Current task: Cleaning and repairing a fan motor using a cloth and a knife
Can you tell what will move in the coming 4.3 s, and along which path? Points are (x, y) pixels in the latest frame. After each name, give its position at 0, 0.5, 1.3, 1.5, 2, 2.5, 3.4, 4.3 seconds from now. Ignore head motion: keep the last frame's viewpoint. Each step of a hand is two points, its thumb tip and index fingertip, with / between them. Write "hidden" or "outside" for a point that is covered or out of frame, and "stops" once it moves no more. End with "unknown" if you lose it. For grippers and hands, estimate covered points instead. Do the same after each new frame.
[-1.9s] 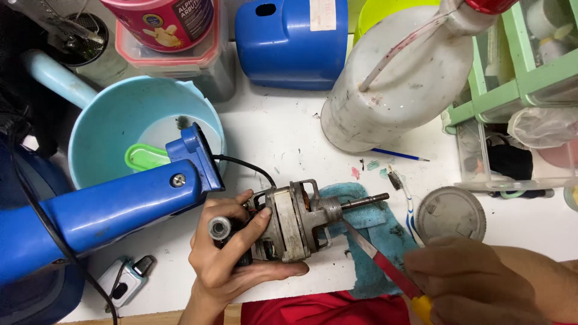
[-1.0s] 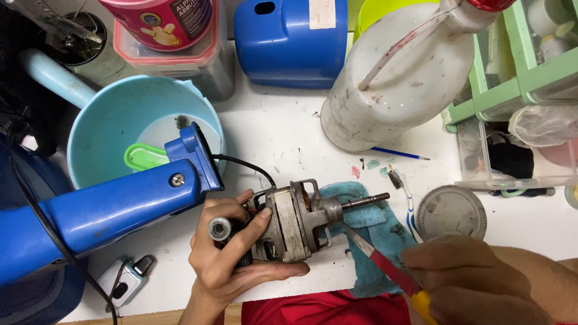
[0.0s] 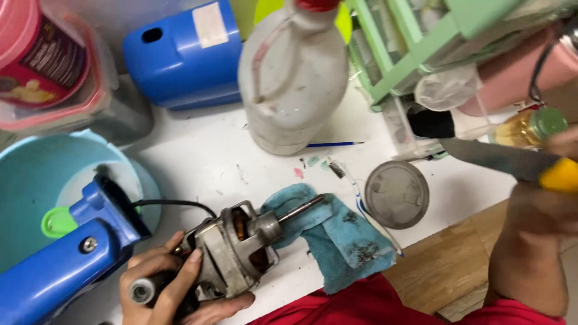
metal fan motor: (224, 257) (216, 250) (227, 249) (226, 250) (228, 252) (230, 253) (236, 250) (230, 251)
yellow-handled knife: (533, 168) (447, 144) (422, 134) stops
blue cleaning cloth: (339, 237) (339, 237) (322, 238) (313, 242) (314, 245) (318, 248) (319, 250) (315, 252)
left hand: (239, 292)/(195, 249) (191, 267)/(188, 249) (256, 295)/(198, 251) (253, 291)/(194, 250) (258, 294)/(200, 251) (258, 302)/(201, 254) (267, 297)/(210, 252) (259, 298)/(203, 250)
right hand: (577, 163)/(555, 146) (434, 144)/(440, 121) (331, 242)/(331, 245) (290, 238)/(284, 208) (294, 244)/(268, 206) (301, 257)/(274, 213) (299, 234)/(295, 229) (295, 242)/(295, 235)

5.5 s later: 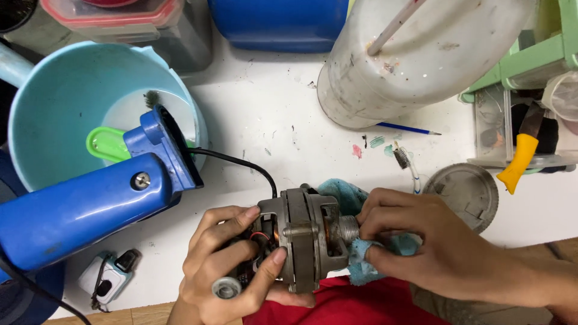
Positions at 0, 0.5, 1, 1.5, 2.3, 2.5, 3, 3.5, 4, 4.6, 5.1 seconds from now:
metal fan motor: (298, 239) (303, 240) (298, 237) (296, 235) (289, 231) (287, 228) (285, 228) (285, 226) (285, 227) (298, 234) (303, 235)
blue cleaning cloth: (363, 247) (364, 249) (363, 247) (356, 248) (357, 240) (359, 240) (362, 236) (369, 250) (380, 241) stops
left hand: (308, 285)/(278, 256) (299, 271)/(263, 250) (306, 283)/(275, 249) (307, 288)/(272, 244) (309, 295)/(263, 237) (306, 289)/(260, 230) (302, 286)/(260, 230) (304, 285)/(257, 224) (304, 284)/(255, 224) (324, 282)/(276, 242) (330, 296)/(283, 247)
right hand: (363, 249)/(370, 253) (367, 245)/(375, 253) (364, 255)/(372, 255) (367, 252)/(381, 259) (356, 241)/(364, 239) (389, 243)/(381, 249) (397, 257)/(386, 253) (389, 281)/(390, 256) (396, 280)/(386, 257) (375, 247)/(376, 240) (375, 241)/(377, 239)

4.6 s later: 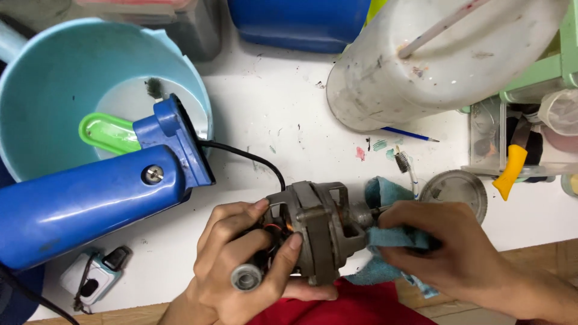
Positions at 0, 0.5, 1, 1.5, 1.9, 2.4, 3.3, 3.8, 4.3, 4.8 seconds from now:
metal fan motor: (312, 232) (319, 233) (318, 232) (322, 233) (323, 229) (318, 226) (302, 222) (300, 222) (306, 226) (313, 229)
left hand: (335, 281)/(293, 239) (344, 295)/(300, 244) (342, 298)/(299, 244) (345, 290)/(303, 247) (347, 291)/(306, 239) (344, 286)/(299, 231) (329, 279)/(279, 225) (322, 274)/(279, 227) (329, 279)/(288, 236) (337, 286)/(296, 239)
right hand: (381, 247)/(383, 240) (384, 241)/(384, 239) (383, 245)/(386, 240) (387, 243)/(388, 235) (391, 235)/(395, 235) (385, 236)/(386, 222) (395, 245)/(380, 185) (389, 229)/(355, 189) (387, 231)/(358, 200) (391, 239)/(363, 198)

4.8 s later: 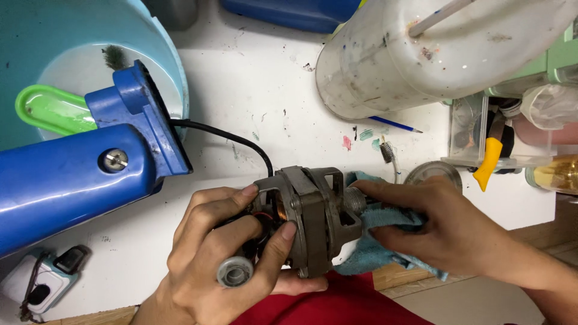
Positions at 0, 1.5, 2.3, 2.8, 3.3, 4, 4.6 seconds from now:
left hand: (330, 282)/(288, 234) (316, 277)/(275, 223) (314, 283)/(279, 233) (324, 283)/(284, 239) (319, 270)/(283, 237) (316, 279)/(276, 231) (311, 273)/(277, 235)
right hand: (380, 229)/(352, 187) (359, 244)/(359, 183) (375, 228)/(344, 200) (377, 220)/(346, 200) (376, 229)/(350, 199) (365, 238)/(355, 190) (364, 242)/(349, 196)

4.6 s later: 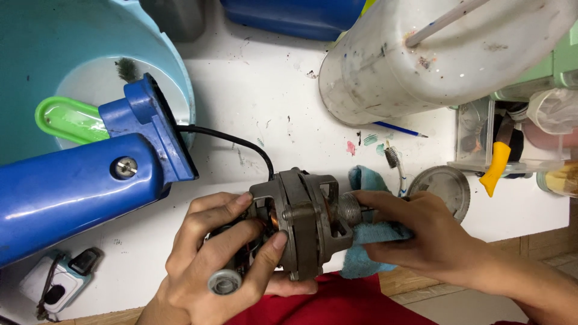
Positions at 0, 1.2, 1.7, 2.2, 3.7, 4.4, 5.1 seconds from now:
metal fan motor: (298, 225) (301, 230) (306, 232) stops
left hand: (313, 275)/(279, 237) (310, 272)/(282, 247) (321, 287)/(289, 254) (315, 274)/(291, 254) (304, 258)/(291, 254) (294, 256)/(281, 249) (295, 254)/(283, 249)
right hand: (368, 245)/(353, 199) (366, 253)/(354, 210) (376, 237)/(351, 218) (372, 238)/(354, 223) (372, 233)/(353, 226) (370, 255)/(356, 211) (371, 230)/(356, 234)

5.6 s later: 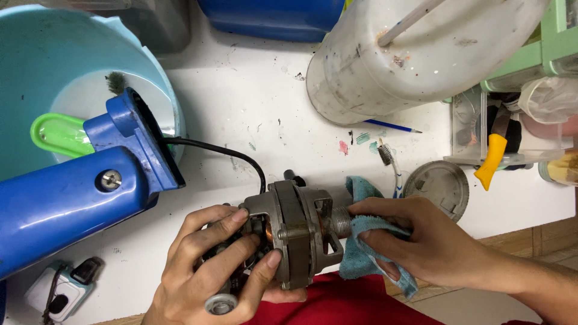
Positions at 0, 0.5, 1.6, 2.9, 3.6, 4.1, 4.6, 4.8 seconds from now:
metal fan motor: (291, 235) (287, 234) (294, 232) (284, 227) (271, 222) (287, 226) (293, 227) (292, 227)
left hand: (276, 254)/(256, 245) (282, 258)/(267, 256) (287, 257)/(268, 245) (283, 258)/(252, 239) (292, 269)/(248, 235) (274, 248)/(265, 243) (292, 259)/(275, 254) (282, 251)/(264, 244)
right hand: (362, 233)/(343, 232) (366, 243)/(341, 215) (356, 237)/(347, 232) (358, 265)/(350, 179) (371, 252)/(366, 197) (352, 222)/(335, 202) (357, 231)/(339, 211) (356, 237)/(337, 207)

